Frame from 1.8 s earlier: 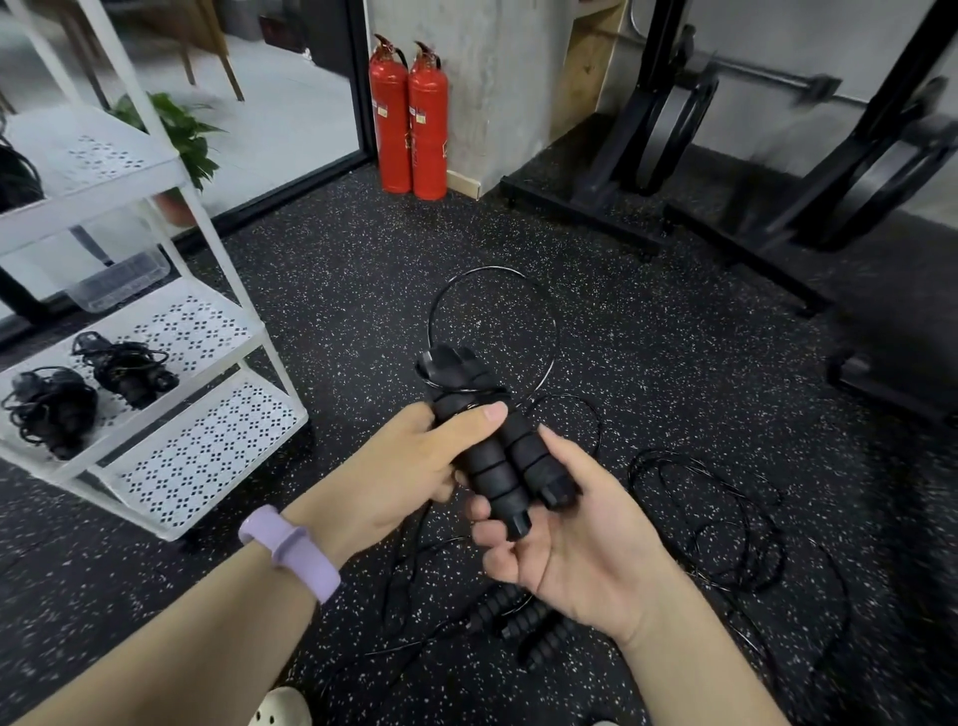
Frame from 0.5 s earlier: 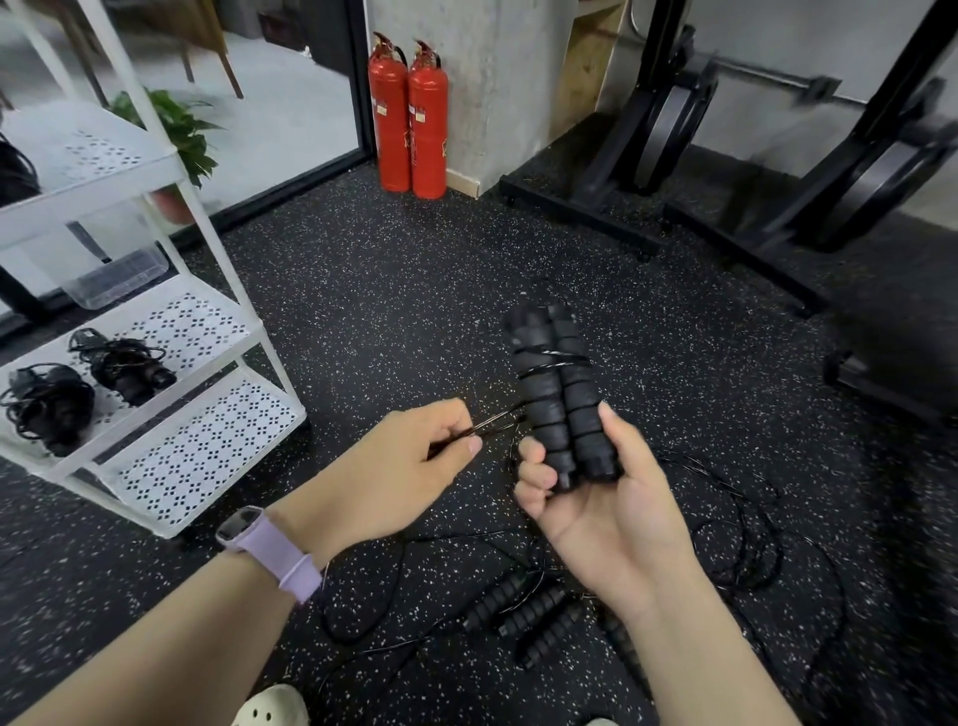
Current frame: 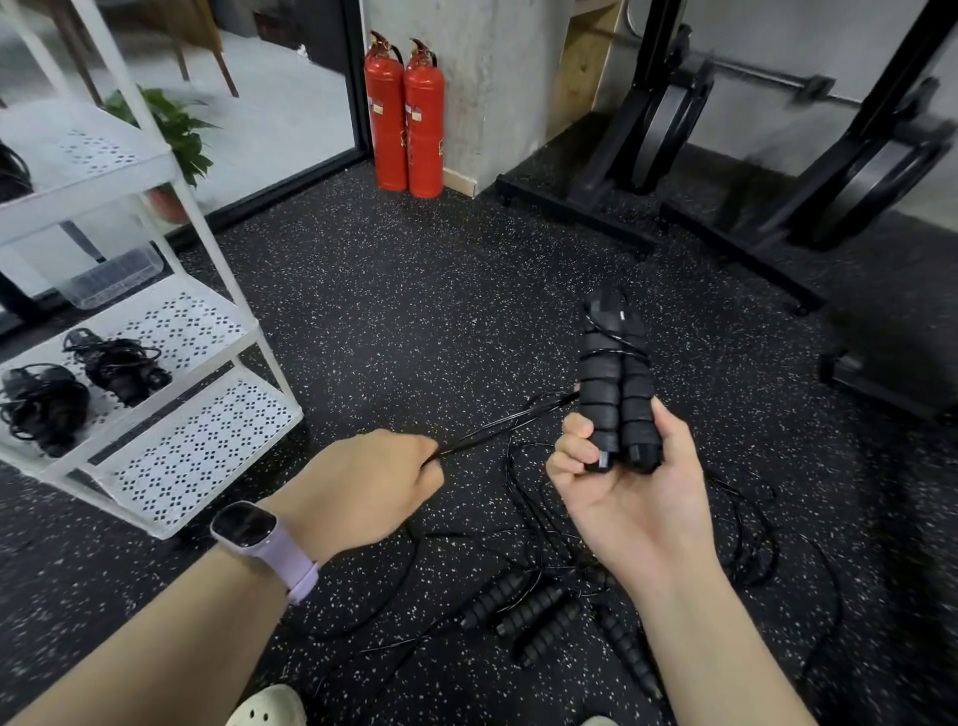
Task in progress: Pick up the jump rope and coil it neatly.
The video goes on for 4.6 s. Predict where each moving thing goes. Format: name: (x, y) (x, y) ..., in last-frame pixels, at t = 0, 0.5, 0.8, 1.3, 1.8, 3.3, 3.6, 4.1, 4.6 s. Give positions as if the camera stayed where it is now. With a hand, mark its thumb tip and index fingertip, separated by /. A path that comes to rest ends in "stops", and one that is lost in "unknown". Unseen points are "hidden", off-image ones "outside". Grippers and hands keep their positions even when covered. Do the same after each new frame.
black jump rope with foam handles: (617, 383) (630, 388) (551, 401) (508, 432) (503, 419) (517, 412) (539, 404) (504, 407) (478, 435)
left hand: (437, 454)/(410, 482) (412, 481)/(341, 536) (390, 492)/(360, 464) (424, 366)/(470, 356) (464, 398)/(499, 419) (481, 419)/(498, 445) (496, 432)/(500, 464) (497, 430)/(488, 481) (491, 409)/(462, 454)
right hand: (635, 393)/(579, 389) (645, 396)/(597, 388) (574, 405)/(518, 406) (540, 435)/(482, 458) (527, 424)/(475, 466) (543, 416)/(482, 435) (566, 406)/(503, 419) (540, 436)/(522, 414) (461, 478)/(535, 384)

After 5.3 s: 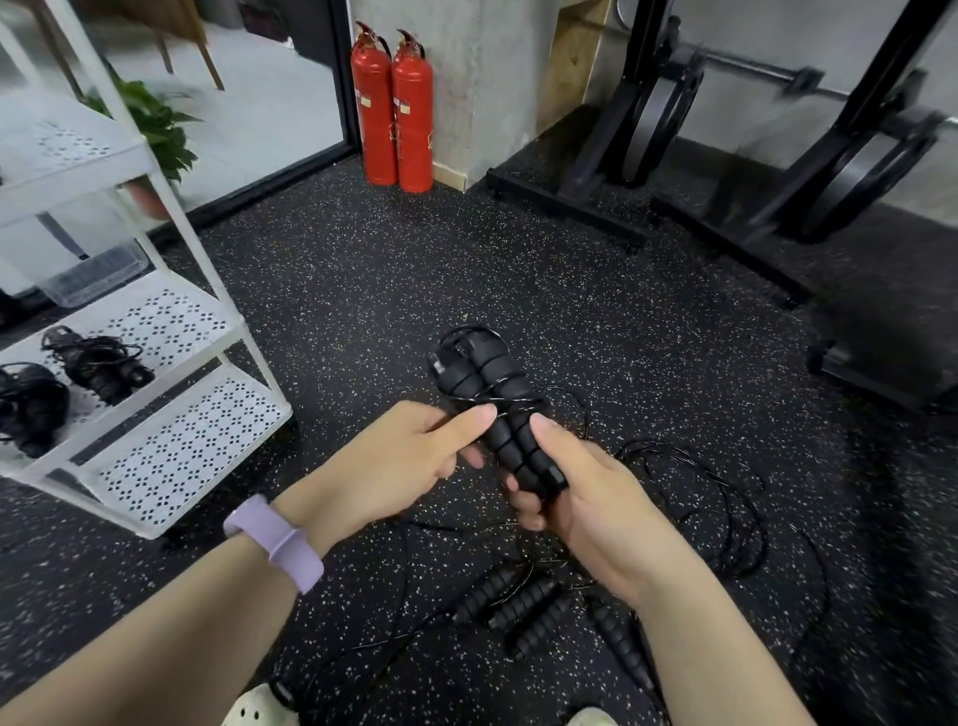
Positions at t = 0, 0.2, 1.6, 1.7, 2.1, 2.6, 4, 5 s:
black jump rope with foam handles: (497, 410) (490, 405) (483, 408) (483, 411) (459, 419) (484, 442) (646, 390) (566, 404)
left hand: (488, 404)/(479, 462) (485, 424)/(471, 458) (474, 472)/(478, 463) (452, 487)/(475, 463) (488, 389)/(467, 449) (512, 431)/(490, 477) (361, 343)/(375, 397) (420, 400)/(408, 417)
right hand: (528, 416)/(489, 445) (503, 433)/(500, 439) (488, 444)/(514, 369) (487, 449)/(510, 369) (461, 476)/(470, 386) (482, 463)/(455, 447) (627, 407)/(624, 389) (556, 423)/(548, 408)

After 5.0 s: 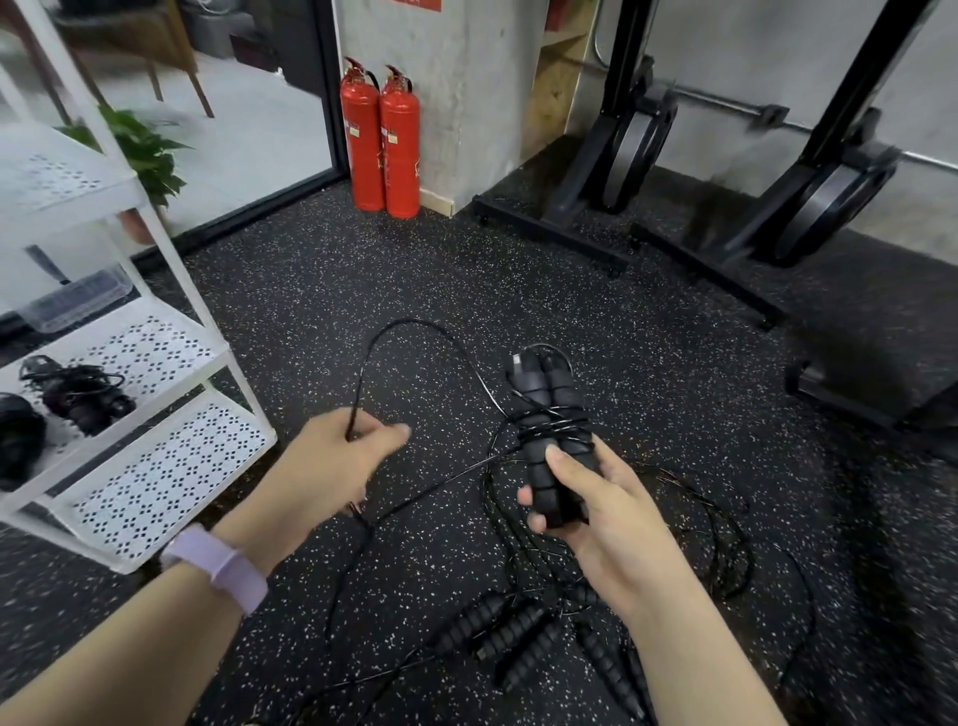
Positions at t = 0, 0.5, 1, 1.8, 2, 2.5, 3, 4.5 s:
black jump rope with foam handles: (549, 433) (523, 434) (512, 444) (526, 443) (505, 460) (448, 548) (435, 595) (518, 430)
left hand: (406, 430)/(395, 447) (307, 416)/(288, 365) (489, 494)/(506, 429) (459, 495)/(436, 511) (479, 464)/(478, 481) (453, 454)/(437, 496) (456, 497)/(427, 534) (461, 419)/(474, 483)
right hand: (539, 452)/(532, 437) (511, 460)/(501, 437) (502, 463)/(491, 439) (528, 476)/(537, 415) (515, 498)/(512, 431) (467, 575)/(446, 550) (447, 582)/(416, 566) (519, 451)/(502, 455)

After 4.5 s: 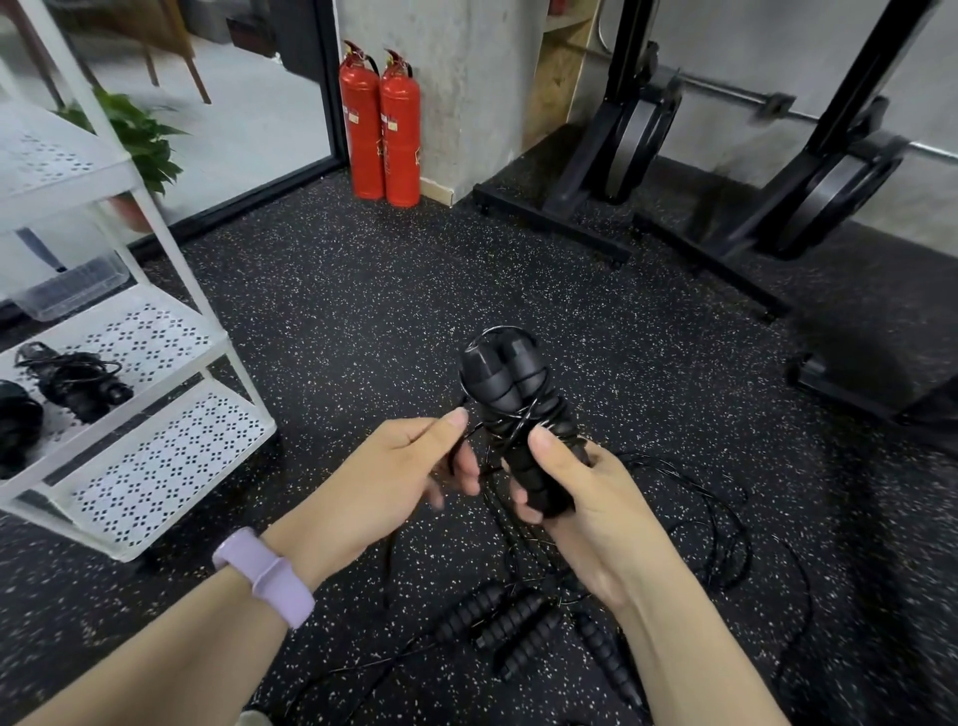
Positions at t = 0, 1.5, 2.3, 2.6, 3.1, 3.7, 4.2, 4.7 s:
black jump rope with foam handles: (521, 418) (490, 427) (482, 528) (472, 558) (499, 460) (534, 417) (485, 496) (422, 553)
left hand: (463, 407)/(476, 471) (471, 461)/(462, 448) (497, 502)/(489, 494) (498, 525)/(491, 501) (483, 464)/(501, 472) (474, 445)/(478, 470) (486, 515)/(465, 500) (496, 428)/(442, 477)
right hand: (522, 438)/(504, 444) (457, 487)/(489, 413) (500, 556)/(467, 496) (506, 592)/(473, 545) (505, 511)/(499, 489) (530, 454)/(547, 409) (500, 541)/(470, 463) (464, 609)/(411, 544)

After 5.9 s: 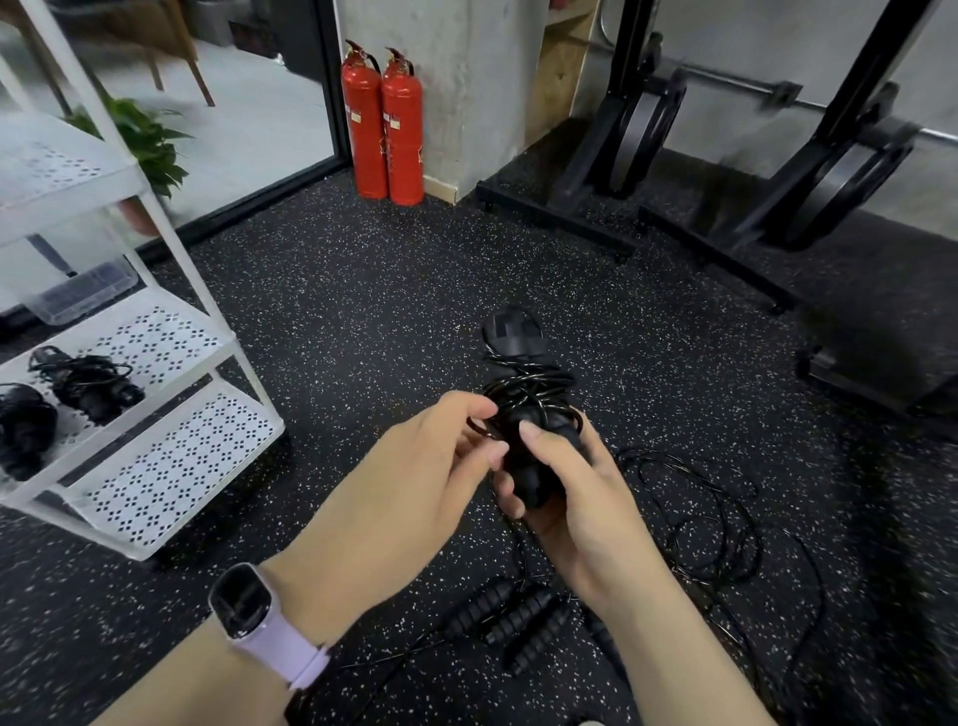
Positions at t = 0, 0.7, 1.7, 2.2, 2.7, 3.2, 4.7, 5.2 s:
black jump rope with foam handles: (527, 401) (518, 404) (524, 404) (549, 398) (552, 399) (522, 399) (380, 374) (47, 374)
left hand: (507, 442)/(511, 410) (490, 413)/(497, 432) (483, 443)/(496, 444) (511, 457)/(521, 429) (485, 423)/(468, 436) (453, 403)/(452, 423) (412, 393)/(395, 373) (95, 397)/(78, 383)
right hand: (508, 432)/(508, 414) (503, 444)/(498, 416) (494, 436)/(514, 403) (511, 434)/(545, 387) (517, 426)/(561, 389) (492, 430)/(521, 403) (417, 384)/(447, 323) (119, 384)/(131, 329)

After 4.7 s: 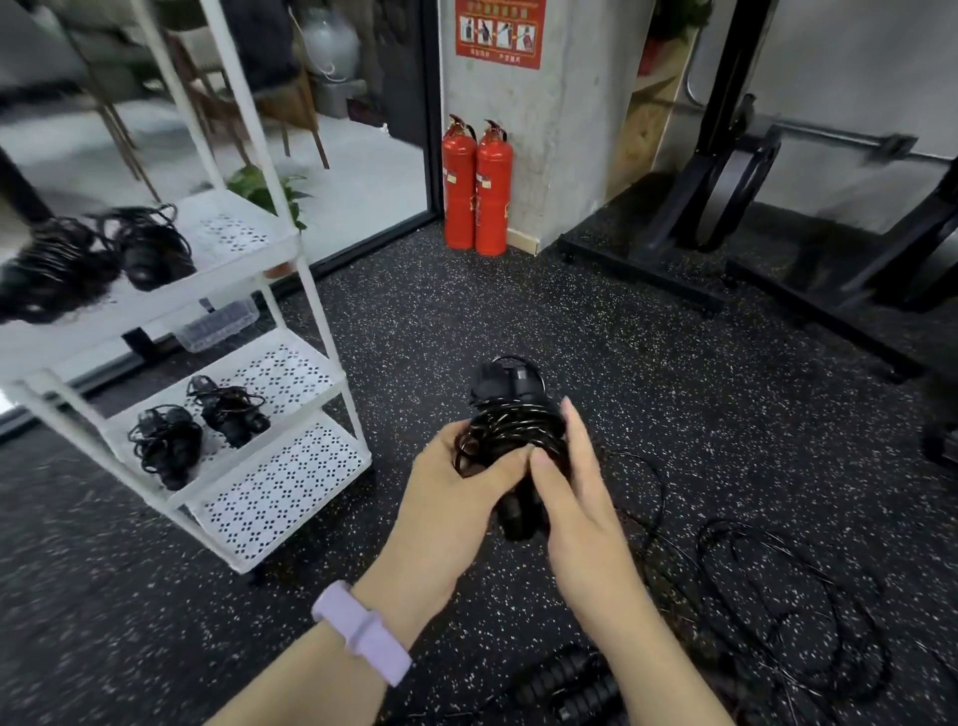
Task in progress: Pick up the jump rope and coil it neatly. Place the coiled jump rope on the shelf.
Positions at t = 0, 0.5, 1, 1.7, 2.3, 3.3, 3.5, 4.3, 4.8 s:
black jump rope with foam handles: (512, 437) (167, 403) (181, 358) (241, 363) (272, 387) stops
black jump rope with foam handles: (566, 684) (566, 684) (566, 684) (566, 684) (566, 684) (590, 684) (589, 683) (617, 595) (617, 587)
left hand: (527, 452)/(508, 430) (256, 431)/(244, 418) (244, 424)/(210, 389) (272, 402)/(262, 380) (392, 459)/(386, 452) (592, 714)/(561, 662) (584, 707)/(563, 679) (635, 622)/(621, 565) (660, 614)/(631, 536)
right hand: (536, 445)/(565, 389) (276, 421)/(287, 374) (251, 383)/(271, 341) (288, 388)/(293, 360) (421, 435)/(418, 421) (627, 675)/(614, 673) (614, 686)/(608, 693) (602, 571)/(600, 560) (600, 532)/(586, 512)

